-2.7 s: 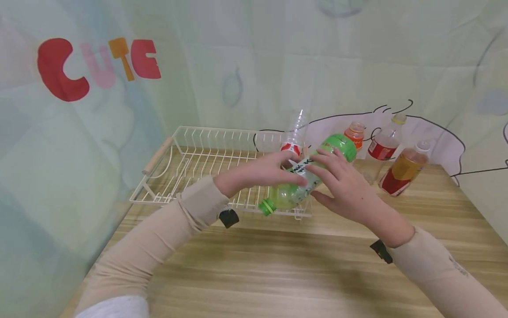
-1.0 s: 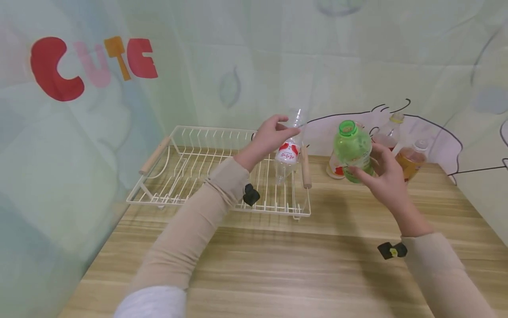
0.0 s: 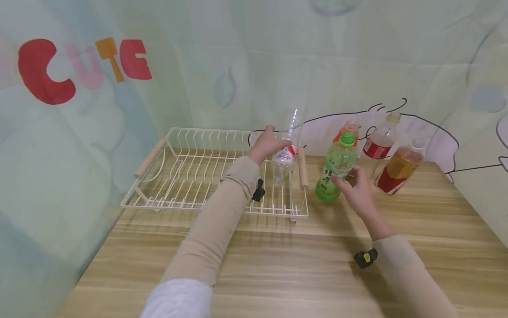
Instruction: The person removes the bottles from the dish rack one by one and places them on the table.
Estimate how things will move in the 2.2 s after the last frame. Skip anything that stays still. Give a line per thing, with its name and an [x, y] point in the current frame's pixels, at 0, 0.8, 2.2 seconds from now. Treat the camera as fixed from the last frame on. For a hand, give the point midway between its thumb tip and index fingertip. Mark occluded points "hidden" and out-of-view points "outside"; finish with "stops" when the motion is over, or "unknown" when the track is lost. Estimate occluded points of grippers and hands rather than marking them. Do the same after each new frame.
clear water bottle with red and white label: [286, 146] [286, 147] [287, 131]
right hand: [329, 171] [325, 174] [344, 161]

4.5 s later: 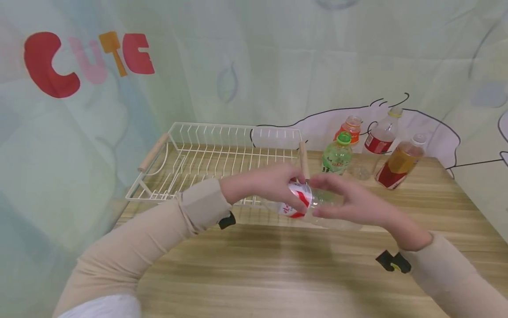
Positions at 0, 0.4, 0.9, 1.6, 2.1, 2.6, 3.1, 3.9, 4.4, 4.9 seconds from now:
clear water bottle with red and white label: [312, 204] [316, 207] [325, 205] [388, 163] [413, 157] [406, 162] [395, 167] [387, 171] stops
left hand: [295, 198] [299, 200] [301, 177] [257, 144] [220, 150] [202, 166] [201, 180] [205, 192] stops
right hand: [300, 197] [300, 201] [314, 198] [381, 164] [399, 157] [390, 160] [379, 168] [373, 174] [373, 174] [383, 169]

